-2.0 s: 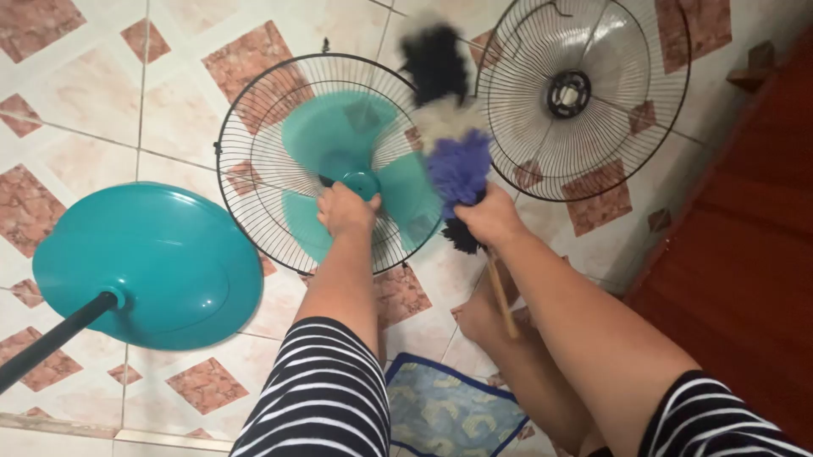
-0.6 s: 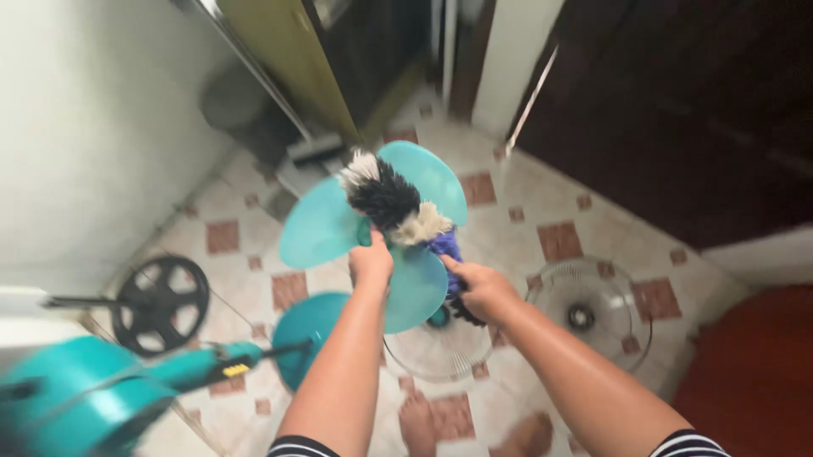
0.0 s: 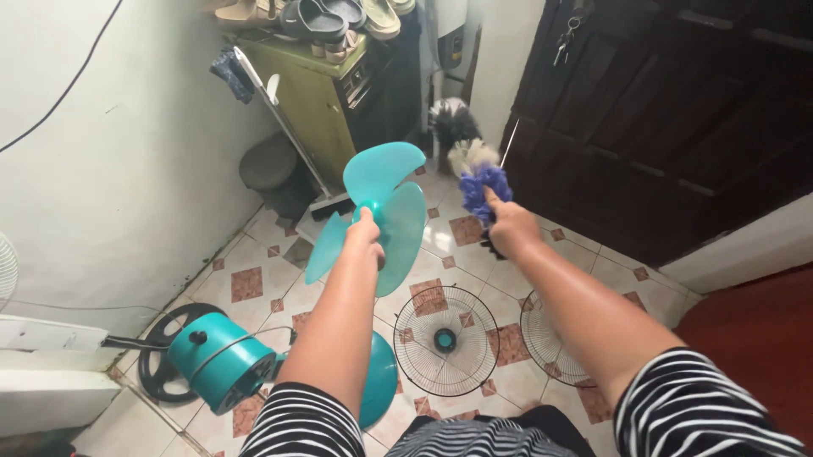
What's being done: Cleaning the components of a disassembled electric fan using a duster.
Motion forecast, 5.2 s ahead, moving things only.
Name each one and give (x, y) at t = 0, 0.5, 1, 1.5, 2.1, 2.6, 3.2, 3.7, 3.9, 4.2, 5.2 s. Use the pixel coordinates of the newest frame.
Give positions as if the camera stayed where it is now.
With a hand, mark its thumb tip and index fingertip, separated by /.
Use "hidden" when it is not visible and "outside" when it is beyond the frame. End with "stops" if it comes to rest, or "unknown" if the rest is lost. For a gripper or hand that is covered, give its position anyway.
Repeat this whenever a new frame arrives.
black, white and purple feather duster: (478, 171) (445, 190) (420, 212) (447, 196) (451, 200) (499, 165) (455, 210) (438, 215) (447, 206) (493, 194) (484, 244)
teal three-blade fan propeller: (370, 213) (383, 222) (402, 235) (412, 232) (419, 231) (392, 235) (413, 219) (408, 245) (417, 228) (408, 216) (360, 211)
left hand: (363, 207)/(372, 225) (386, 213)/(405, 235) (384, 217)/(413, 226) (407, 237)/(442, 251) (419, 229)/(429, 235) (377, 234)/(378, 256) (404, 213)/(441, 220) (404, 202)/(426, 197) (423, 224)/(442, 212) (403, 217)/(424, 218) (354, 220)/(370, 213)
right hand: (489, 212)/(490, 205) (484, 235)/(467, 200) (463, 262)/(447, 221) (468, 230)/(458, 207) (467, 228)/(458, 227) (513, 189)/(502, 194) (467, 250)/(448, 242) (464, 264)/(460, 227) (460, 253)/(448, 247) (514, 250)/(497, 226) (528, 278)/(513, 274)

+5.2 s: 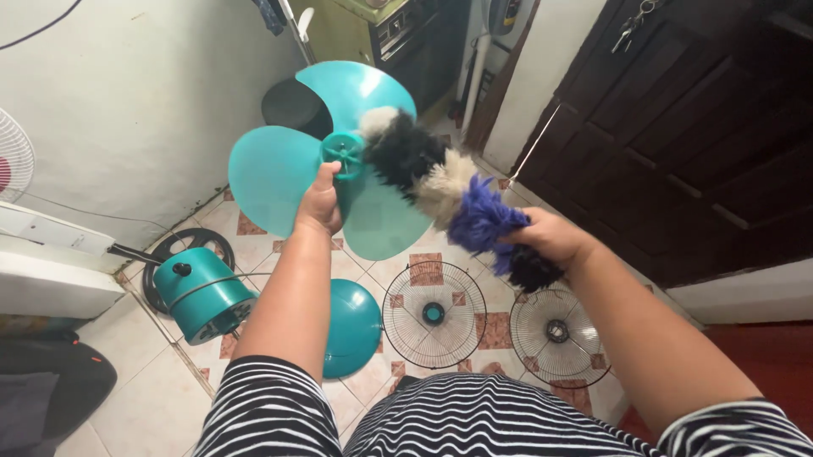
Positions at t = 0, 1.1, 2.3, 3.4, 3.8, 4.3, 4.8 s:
black, white and purple feather duster: (460, 201) (456, 203) (466, 204) (466, 213) (454, 211) (460, 204) (469, 183)
teal three-blade fan propeller: (343, 154) (366, 181) (374, 177) (366, 168) (368, 168) (361, 171) (347, 156)
left hand: (335, 161)/(354, 157) (375, 175)/(386, 175) (375, 167)/(372, 158) (353, 164)/(362, 162) (371, 162)/(373, 165) (347, 164)/(350, 161) (323, 153)/(350, 152)
right hand: (498, 240)/(485, 235) (506, 241)/(483, 205) (520, 243)/(483, 209) (514, 243)/(488, 211) (508, 241)/(475, 211) (503, 230)/(485, 203) (501, 222)/(485, 201)

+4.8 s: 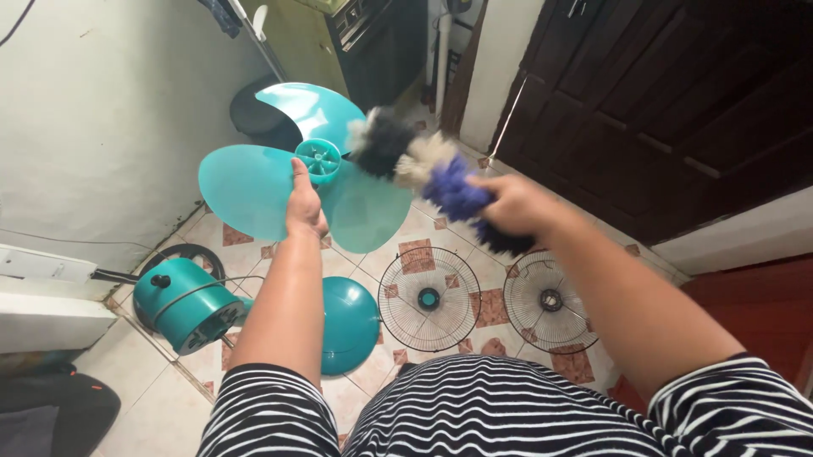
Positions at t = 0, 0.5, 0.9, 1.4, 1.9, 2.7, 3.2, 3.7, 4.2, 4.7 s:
black, white and purple feather duster: (440, 175) (455, 171) (414, 153) (427, 165) (416, 116) (457, 157) (422, 158) (385, 173) (379, 163) (370, 194)
teal three-blade fan propeller: (318, 160) (303, 159) (353, 168) (366, 188) (369, 189) (366, 162) (380, 162) (368, 167) (370, 166) (364, 151)
left hand: (291, 159)/(320, 156) (279, 158)/(313, 153) (331, 160)/(361, 157) (354, 185)/(370, 196) (363, 186)/(368, 186) (355, 160)/(373, 168) (362, 160)/(397, 171) (340, 165)/(354, 142) (368, 174)/(368, 157) (389, 172)/(382, 147)
right hand: (475, 211)/(457, 191) (484, 208)/(477, 177) (456, 212)/(444, 196) (475, 206)/(452, 169) (452, 168)/(440, 127) (468, 187)/(456, 175) (432, 198)/(422, 185) (419, 226)/(404, 182) (414, 213)/(400, 174) (417, 243)/(396, 202)

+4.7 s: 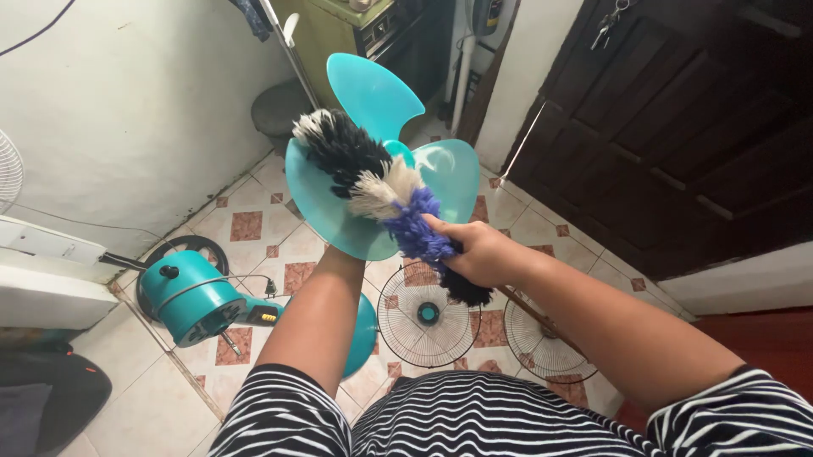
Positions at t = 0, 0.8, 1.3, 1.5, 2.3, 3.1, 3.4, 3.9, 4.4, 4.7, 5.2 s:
black, white and purple feather duster: (396, 206) (383, 192) (400, 175) (383, 221) (406, 238) (408, 223) (476, 190) (532, 165) (573, 197) (639, 244) (586, 321)
teal three-blade fan propeller: (393, 161) (411, 174) (401, 188) (388, 177) (315, 159) (310, 148) (347, 152) (412, 177) (480, 198) (481, 250) (523, 317)
left hand: (416, 185)/(410, 159) (404, 183)/(418, 194) (418, 208)/(405, 173) (398, 193)/(389, 168) (287, 157)/(328, 144) (297, 147)/(327, 141) (327, 152)/(351, 144) (395, 177)/(412, 176) (463, 193)/(482, 192) (475, 240)/(486, 249) (524, 312)/(501, 310)
right hand: (440, 257)/(422, 215) (430, 239)/(409, 215) (431, 231)/(420, 192) (430, 264)/(405, 227) (453, 287)/(430, 247) (442, 271)/(422, 235) (498, 242)/(490, 202) (546, 217)/(544, 180) (581, 217)/(566, 209) (632, 271)/(630, 266) (580, 345)/(594, 339)

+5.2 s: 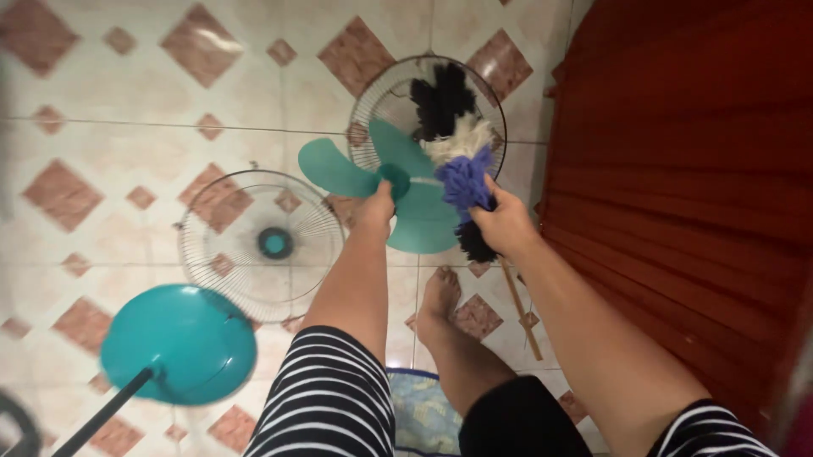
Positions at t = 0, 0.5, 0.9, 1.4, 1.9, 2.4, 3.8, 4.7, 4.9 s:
black, white and purple feather duster: (462, 163) (443, 155) (357, 206) (330, 211) (342, 187) (55, 399) hidden hidden hidden
teal three-blade fan propeller: (391, 182) (433, 122) (447, 145) stops
wire fan grille with teal center cap: (269, 244) (269, 244) (269, 244) (269, 244) (262, 209) (49, 181) outside hidden hidden
left hand: (387, 180)/(362, 190) (421, 167)/(418, 166) (332, 254)/(327, 262) (328, 297)/(318, 283) (304, 266)/(306, 263) outside outside unknown
right hand: (471, 209)/(484, 177) (450, 191)/(465, 166) (379, 237)/(377, 216) (351, 237)/(351, 225) (360, 222)/(358, 208) (192, 439)/(132, 401) unknown

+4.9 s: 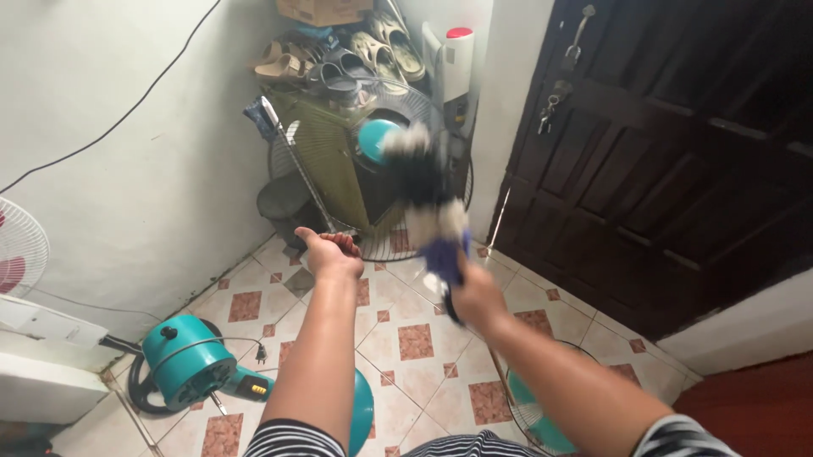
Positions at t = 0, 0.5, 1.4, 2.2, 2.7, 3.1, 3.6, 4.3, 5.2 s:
black, white and purple feather duster: (437, 228) (479, 209) (422, 191) (443, 187) (444, 214) (449, 180) (459, 236) (453, 237) (478, 209)
wire fan grille with teal center cap: (371, 163) (362, 157) (345, 151) (361, 185) (371, 197) (383, 202) (351, 198) (361, 218) (370, 207)
left hand: (292, 232)/(326, 242) (279, 230)/(312, 242) (280, 243)/(318, 246) (255, 240)/(285, 257) (265, 234)/(289, 256) (274, 234)/(296, 257) (265, 235)/(292, 255) (282, 236)/(305, 258) (277, 252)/(307, 270)
right hand: (451, 281)/(455, 243) (476, 257)/(491, 228) (434, 249)/(432, 208) (479, 229)/(462, 208) (462, 264)/(462, 232) (460, 233)/(464, 201) (489, 278)/(479, 241) (500, 275)/(478, 244) (501, 234)/(499, 237)

